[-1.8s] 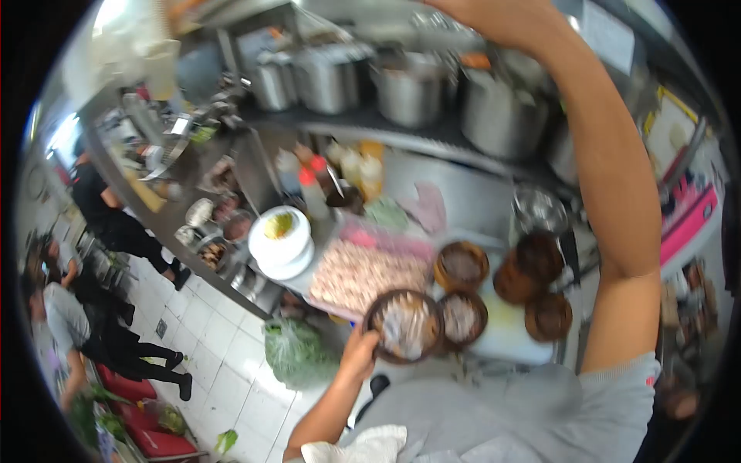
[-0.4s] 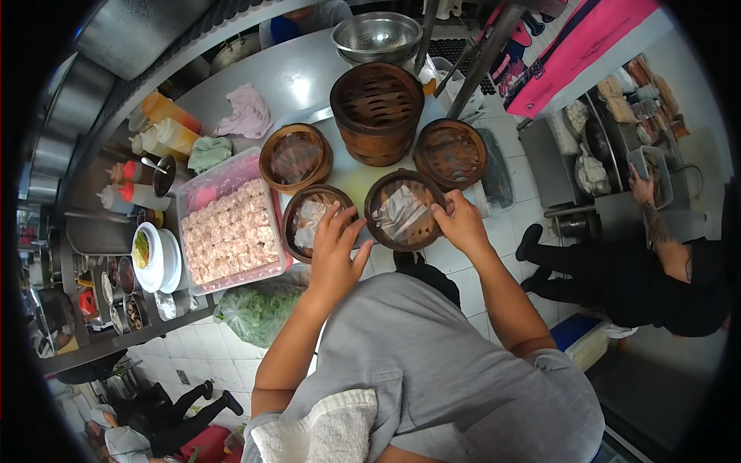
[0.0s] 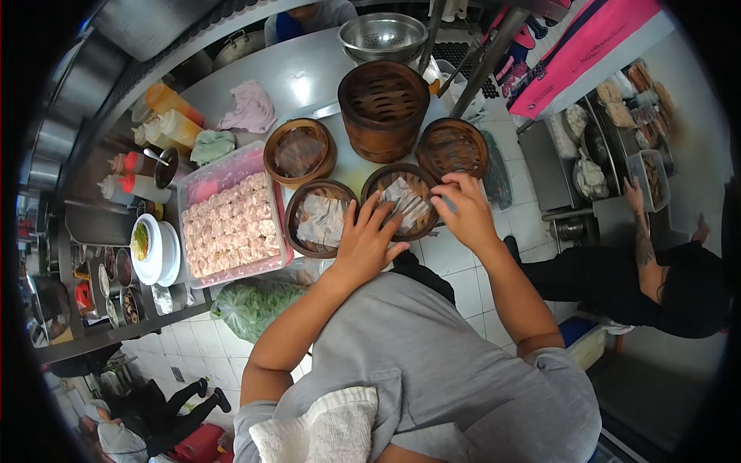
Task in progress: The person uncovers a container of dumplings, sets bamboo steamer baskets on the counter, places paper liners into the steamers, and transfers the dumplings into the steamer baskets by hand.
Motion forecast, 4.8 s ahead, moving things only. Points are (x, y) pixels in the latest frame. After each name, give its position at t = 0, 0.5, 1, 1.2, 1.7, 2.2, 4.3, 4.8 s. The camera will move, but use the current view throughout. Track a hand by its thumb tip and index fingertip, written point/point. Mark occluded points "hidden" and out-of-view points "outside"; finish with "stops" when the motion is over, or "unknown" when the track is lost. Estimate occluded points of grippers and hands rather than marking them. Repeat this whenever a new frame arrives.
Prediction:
left hand: (404, 244)/(399, 216) (367, 254)/(363, 234) (339, 260)/(339, 249) (335, 257)/(337, 249) (333, 260)/(335, 251) (353, 254)/(354, 244) unknown

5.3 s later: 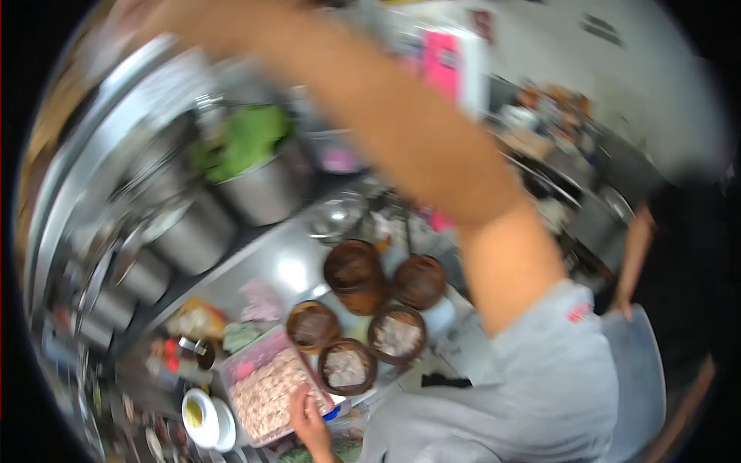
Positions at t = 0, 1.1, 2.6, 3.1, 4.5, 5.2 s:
translucent paper liner: hidden (340, 337) (416, 283) (416, 283) (415, 282) (410, 283)

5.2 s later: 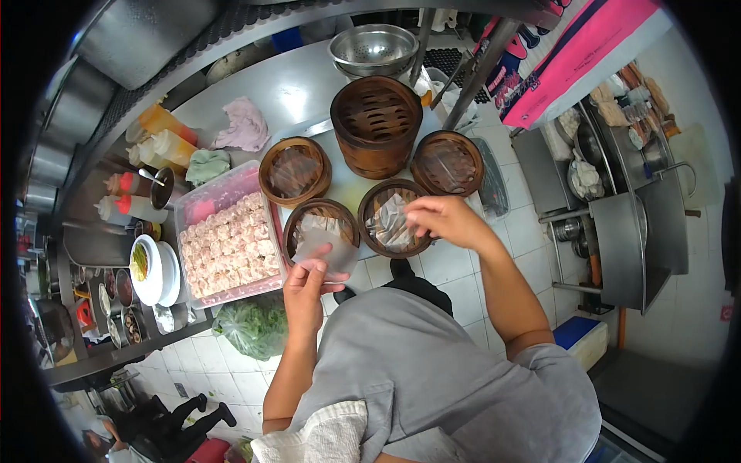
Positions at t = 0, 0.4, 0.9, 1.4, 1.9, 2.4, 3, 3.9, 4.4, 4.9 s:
translucent paper liner: (324, 252) (326, 268) (327, 255) (369, 106) (366, 114) (371, 111) stops
left hand: (317, 259)/(323, 259) (317, 276)/(322, 277) (321, 262)/(328, 262) (331, 136)/(333, 131) (292, 220)/(303, 218) (241, 296)/(232, 291) (220, 295)/(198, 269) (211, 309)/(185, 282) stops
right hand: (413, 208)/(409, 206) (358, 281)/(359, 271) (350, 239)/(344, 239) (382, 88)/(382, 86) (381, 106)/(387, 91) (274, 193)/(273, 173) (231, 196)/(244, 189) (221, 201)/(244, 192) (222, 204)/(250, 191) (212, 213)/(241, 195)

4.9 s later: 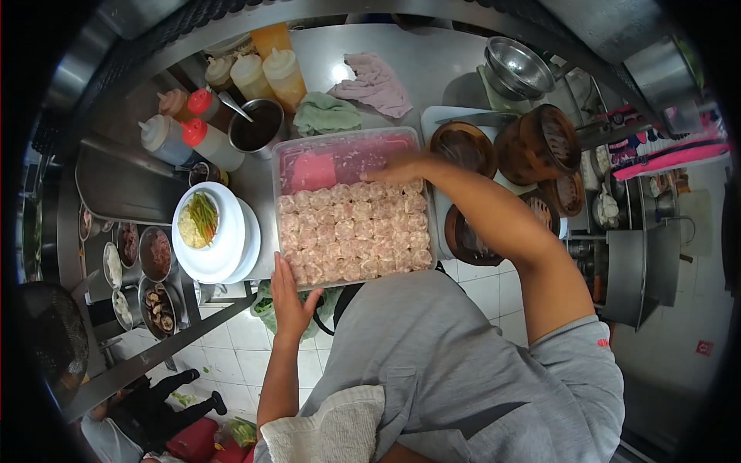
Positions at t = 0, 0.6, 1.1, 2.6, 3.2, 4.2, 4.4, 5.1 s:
left hand: (319, 287)/(283, 255) (317, 268)/(285, 230) (369, 204)/(366, 180) (339, 211)/(340, 191) (340, 212)/(342, 189) (303, 216)/(306, 198) stops
right hand: (358, 175)/(376, 162) (385, 201)/(384, 173) (390, 202)/(386, 175) (372, 204)/(366, 186) (370, 206)/(361, 183) (350, 208)/(344, 188) (349, 210)/(340, 186) (343, 210)/(338, 192)

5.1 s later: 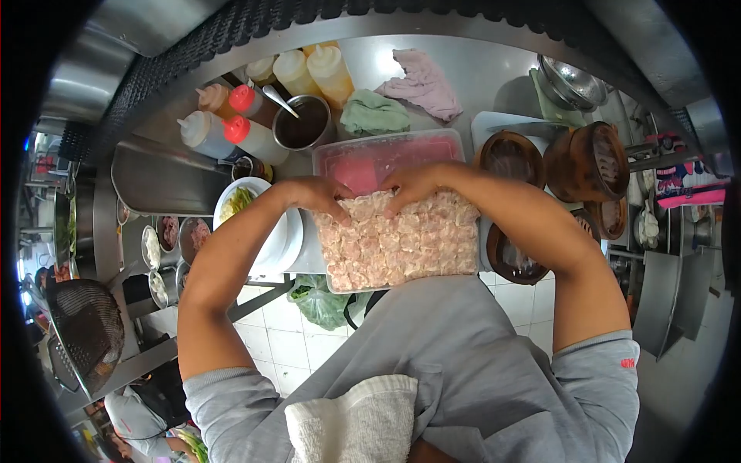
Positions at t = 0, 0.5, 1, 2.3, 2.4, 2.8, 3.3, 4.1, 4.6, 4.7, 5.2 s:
left hand: (348, 223)/(352, 205) (349, 220)/(354, 208) (364, 217)/(372, 191) (401, 211)/(404, 185) (401, 210)/(404, 183) (403, 209)/(407, 182) (397, 195)/(394, 194) (350, 175)/(342, 156) (359, 259)/(335, 243) stops
right hand: (388, 217)/(384, 196) (388, 212)/(388, 199) (391, 213)/(387, 192) (428, 210)/(415, 193) (428, 209)/(416, 191) (422, 209)/(413, 188) (416, 191)/(414, 187) (379, 196)/(374, 173) (344, 213)/(349, 193) (348, 211)/(352, 190) (331, 207)/(353, 186)

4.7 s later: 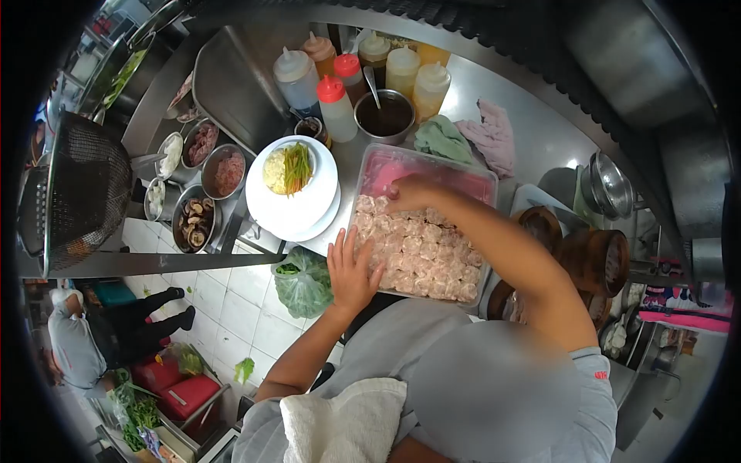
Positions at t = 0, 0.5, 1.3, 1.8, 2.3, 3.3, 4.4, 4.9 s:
row of raw dumplings: hidden hidden hidden hidden hidden (446, 216) (483, 243) (476, 262)
pair of raw dumplings: hidden hidden (375, 207) (375, 206) (377, 205) (385, 175) stops
single raw dumpling: hidden hidden hidden hidden hidden hidden (518, 246) (572, 250)
left hand: (382, 262)/(370, 237) (377, 260)/(370, 238) (385, 263)/(373, 239) (384, 264)/(374, 240) (386, 268)/(375, 242) (427, 209)/(441, 195) (470, 260)/(483, 234) (479, 265)/(483, 248)
right hand: (389, 214)/(396, 197) (376, 203)/(398, 194) (368, 216)/(378, 195) (367, 209)/(374, 203) (367, 196)/(374, 199) (477, 225)/(472, 212) (505, 261)/(517, 231) (566, 254)/(567, 236)

